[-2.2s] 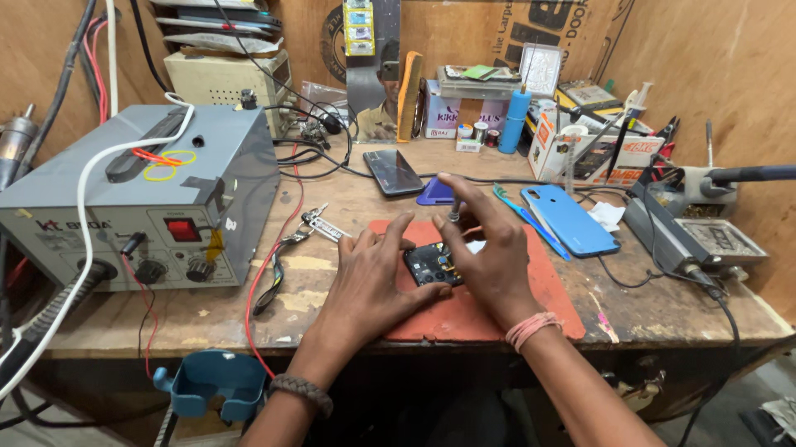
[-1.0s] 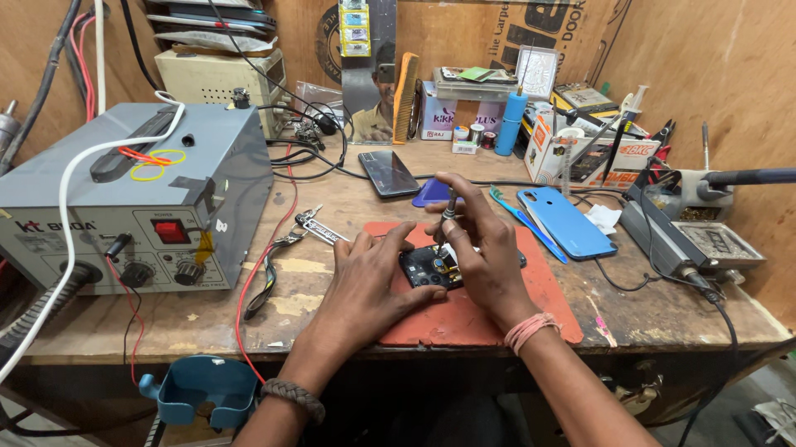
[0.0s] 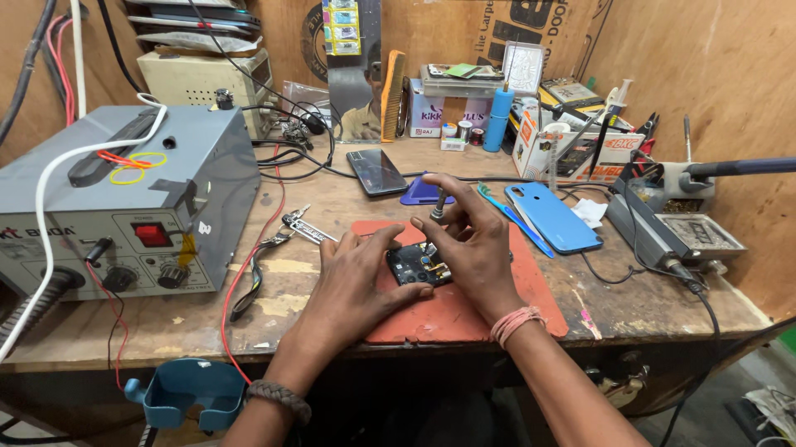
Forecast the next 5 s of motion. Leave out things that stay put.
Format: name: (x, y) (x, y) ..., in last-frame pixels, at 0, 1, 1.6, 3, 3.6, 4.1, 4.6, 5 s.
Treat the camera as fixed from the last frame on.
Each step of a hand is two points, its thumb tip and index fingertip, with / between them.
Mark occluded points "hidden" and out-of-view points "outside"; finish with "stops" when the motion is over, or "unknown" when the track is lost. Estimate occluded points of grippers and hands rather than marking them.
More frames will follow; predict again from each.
silver precision screwdriver: (437, 215) (430, 215) (431, 213) (435, 214) (437, 213) (436, 213) (469, 202) (475, 203)
left hand: (431, 299)/(397, 225) (429, 295)/(396, 225) (427, 296)/(397, 224) (429, 296)/(395, 224) (430, 297)/(397, 221) (431, 296)/(397, 222) (430, 293)/(426, 264) (430, 292)/(406, 235)
right hand: (416, 224)/(427, 176) (414, 223)/(416, 174) (427, 220)/(423, 172) (419, 220)/(426, 175) (422, 219)/(429, 172) (417, 221)/(425, 177) (463, 195)/(490, 152) (472, 193)/(503, 158)

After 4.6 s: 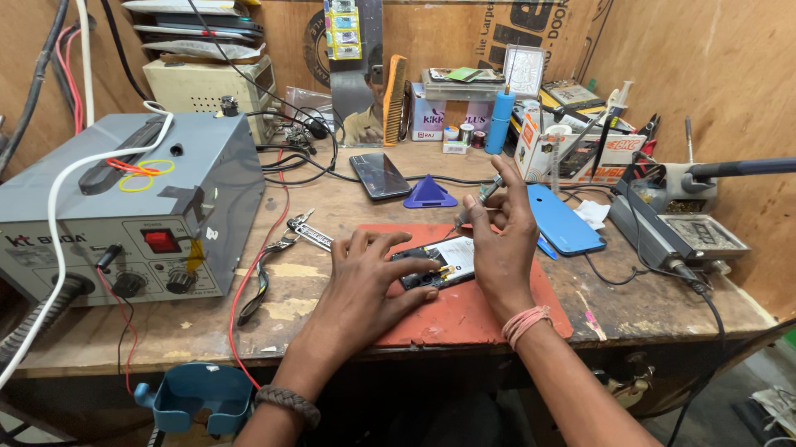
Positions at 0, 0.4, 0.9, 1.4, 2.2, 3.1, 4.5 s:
silver precision screwdriver: (474, 206) (479, 207) (498, 203) (500, 204) (472, 209) (421, 205) (459, 214)
left hand: (436, 298)/(431, 269) (435, 297)/(411, 239) (434, 301)/(397, 235) (428, 300)/(399, 236) (358, 248)/(358, 227) (368, 266)/(374, 243) (436, 299)/(387, 252)
right hand: (467, 199)/(494, 156) (476, 198)/(507, 162) (505, 191)/(542, 167) (507, 193)/(543, 166) (462, 207)/(489, 171) (424, 198)/(436, 189) (460, 218)/(474, 181)

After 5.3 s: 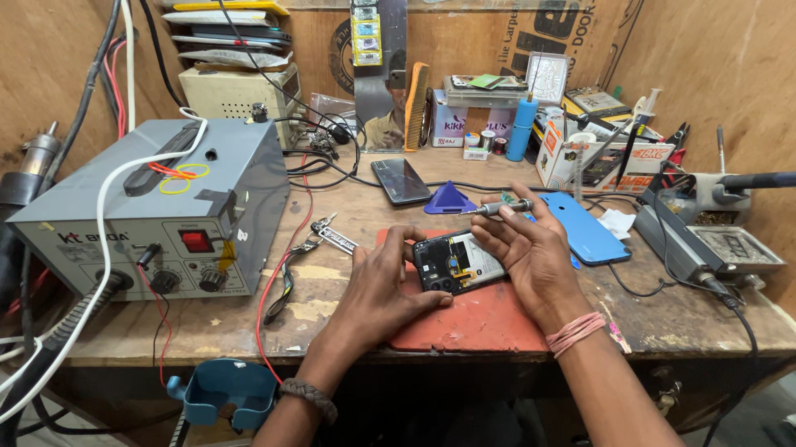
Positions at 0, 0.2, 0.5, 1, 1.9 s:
silver precision screwdriver: (491, 210) (491, 212) (476, 219) (468, 224) (467, 224)
right hand: (508, 207)/(513, 183) (497, 209)/(513, 177) (483, 210)/(505, 171) (473, 218)/(493, 176) (473, 221)/(493, 176)

